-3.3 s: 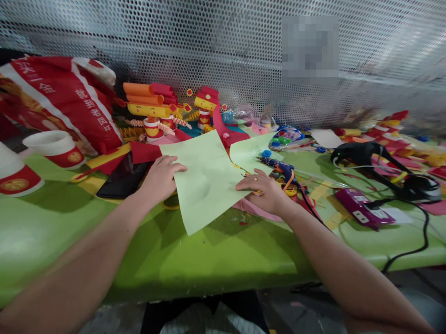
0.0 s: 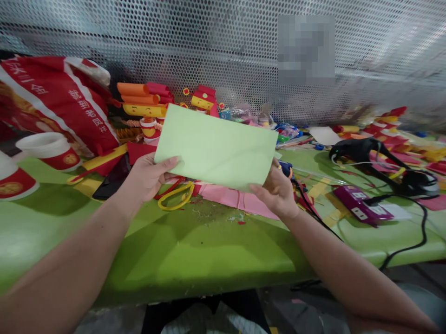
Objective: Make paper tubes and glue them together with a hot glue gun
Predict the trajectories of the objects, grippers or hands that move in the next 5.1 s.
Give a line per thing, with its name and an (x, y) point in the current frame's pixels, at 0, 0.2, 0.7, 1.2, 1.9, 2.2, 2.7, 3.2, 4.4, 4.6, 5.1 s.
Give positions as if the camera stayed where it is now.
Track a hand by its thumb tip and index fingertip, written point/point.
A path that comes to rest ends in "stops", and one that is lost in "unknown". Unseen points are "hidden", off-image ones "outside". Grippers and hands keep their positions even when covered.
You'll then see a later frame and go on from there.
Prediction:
light green paper sheets: (216, 148) (218, 142) (220, 154) (220, 162) (220, 164) (220, 163) (221, 163) (231, 140) (301, 137) (297, 141) (224, 123)
left hand: (184, 161)/(180, 155) (186, 164)/(179, 152) (185, 163)/(182, 158) (182, 160)/(164, 175) (182, 160)/(170, 171) (182, 159)/(169, 174) (179, 160)/(167, 177) (170, 148)/(162, 169) (219, 168)/(209, 175) (218, 168)/(211, 176) (203, 157)/(193, 163)
right hand: (248, 186)/(248, 170) (259, 168)/(265, 146) (259, 165)/(257, 163) (262, 164)/(256, 165) (265, 164)/(260, 172) (268, 163)/(261, 171) (271, 163)/(264, 172) (264, 164)/(250, 175) (212, 176)/(214, 185) (214, 172)/(216, 184) (255, 139)/(255, 155)

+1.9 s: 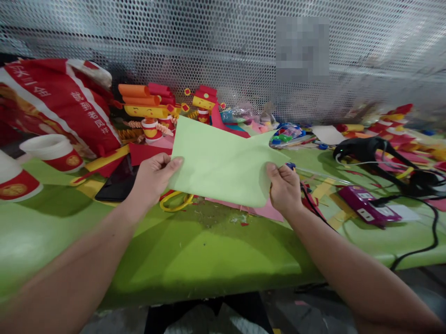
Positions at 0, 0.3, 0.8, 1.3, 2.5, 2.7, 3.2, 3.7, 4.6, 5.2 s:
light green paper sheets: (222, 164) (222, 164) (223, 164) (234, 140) (305, 137) (302, 140) (226, 123) (219, 123) (219, 141) (216, 136)
left hand: (184, 161)/(172, 172) (183, 160)/(171, 175) (180, 161)/(169, 179) (171, 149)/(164, 170) (221, 169)/(211, 176) (220, 169)/(213, 177) (204, 158)/(194, 164) (197, 158)/(193, 161) (189, 152)/(190, 152) (184, 147)/(185, 150)
right hand: (268, 164)/(263, 172) (272, 163)/(264, 171) (274, 164)/(267, 173) (267, 164)/(253, 175) (214, 177)/(216, 186) (217, 173)/(218, 185) (257, 139)/(257, 155) (261, 140)/(265, 147) (255, 147)/(254, 151) (264, 139)/(260, 149)

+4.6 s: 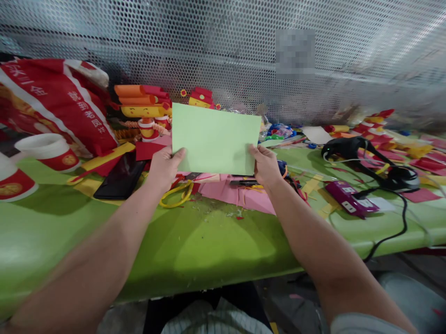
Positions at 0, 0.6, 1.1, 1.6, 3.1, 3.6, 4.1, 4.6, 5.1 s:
light green paper sheets: (215, 140) (213, 135) (251, 135) (293, 139) (214, 105) (229, 134) (229, 130) (208, 118) (186, 105)
left hand: (186, 151)/(187, 150) (182, 145)/(183, 148) (209, 158)/(212, 157) (224, 175)/(219, 180) (198, 152)/(194, 161) (218, 172)/(213, 179) (213, 169)/(208, 174) (197, 159)/(193, 161) (188, 149)/(184, 151)
right hand: (248, 146)/(247, 149) (257, 138)/(253, 147) (220, 172)/(226, 194) (226, 166)/(229, 190) (258, 140)/(254, 155) (219, 172)/(220, 179) (224, 167)/(228, 175) (242, 151)/(248, 156) (264, 137)/(267, 147)

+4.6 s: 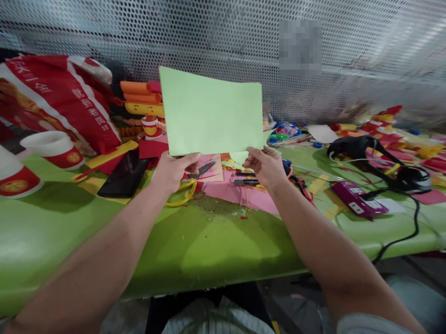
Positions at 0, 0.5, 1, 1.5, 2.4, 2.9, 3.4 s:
light green paper sheets: (213, 115) (191, 102) (218, 136) (241, 161) (246, 167) (246, 166) (230, 157)
left hand: (201, 157)/(197, 159) (192, 147)/(188, 149) (226, 171)/(222, 175) (227, 174)/(224, 181) (219, 173)/(215, 175) (225, 174)/(218, 185) (216, 161)/(213, 182)
right hand: (247, 149)/(253, 155) (270, 135)/(273, 145) (246, 164)/(221, 169) (227, 168)/(221, 178) (233, 166)/(219, 168) (232, 165)/(220, 178) (241, 158)/(228, 170)

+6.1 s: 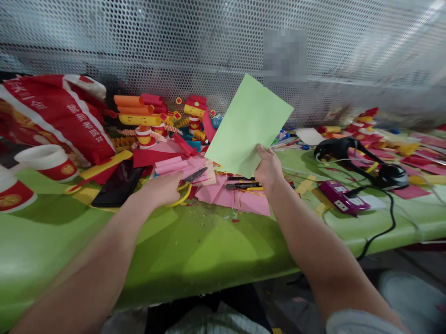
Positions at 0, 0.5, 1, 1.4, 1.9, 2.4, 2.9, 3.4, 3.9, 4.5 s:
light green paper sheets: (248, 126) (263, 122) (270, 124) (266, 125) (256, 126) (260, 123) (255, 126) (266, 118) (257, 123) (248, 127)
scissors with yellow and red handles: (184, 185) (188, 170) (206, 174) (207, 174) (206, 172) stops
left hand: (176, 194)/(184, 177) (193, 178)/(192, 173) (201, 192)/(214, 183) (203, 191)/(216, 182) (201, 191)/(219, 178) (203, 190)/(220, 181) (202, 192)/(221, 178) stops
right hand: (256, 144)/(260, 145) (270, 140)/(270, 141) (275, 142)/(274, 142) (271, 140)/(269, 142) (262, 144)/(264, 141) (264, 144)/(268, 140) (260, 144)/(261, 142) (268, 140)/(268, 139) (261, 141)/(261, 144) (253, 143)/(254, 145)

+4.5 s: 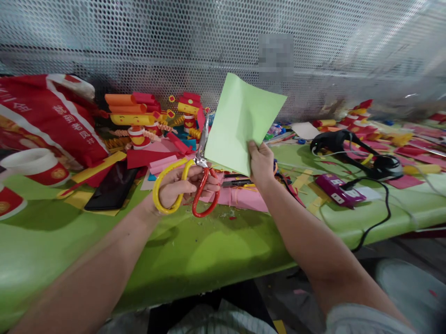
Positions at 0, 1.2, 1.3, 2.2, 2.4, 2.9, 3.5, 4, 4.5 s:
light green paper sheets: (242, 123) (235, 125) (240, 122) (241, 122) (242, 121) (243, 121) (247, 121) (250, 119) (233, 134)
scissors with yellow and red handles: (196, 170) (184, 162) (187, 164) (190, 167) stops
left hand: (198, 190)/(213, 176) (188, 182)/(203, 159) (190, 185)/(205, 165) (192, 186)/(208, 168) (192, 186)/(208, 170) (191, 186)/(208, 169) (191, 189)/(209, 177) (190, 189)/(207, 178) (190, 188)/(203, 176)
right hand: (248, 140)/(248, 142) (245, 142)/(244, 143) (247, 141)/(247, 142) (255, 137)/(253, 141) (255, 136)/(254, 141) (258, 136)/(255, 140) (261, 133)/(258, 140) (264, 133)/(259, 139) (247, 142)/(247, 144)

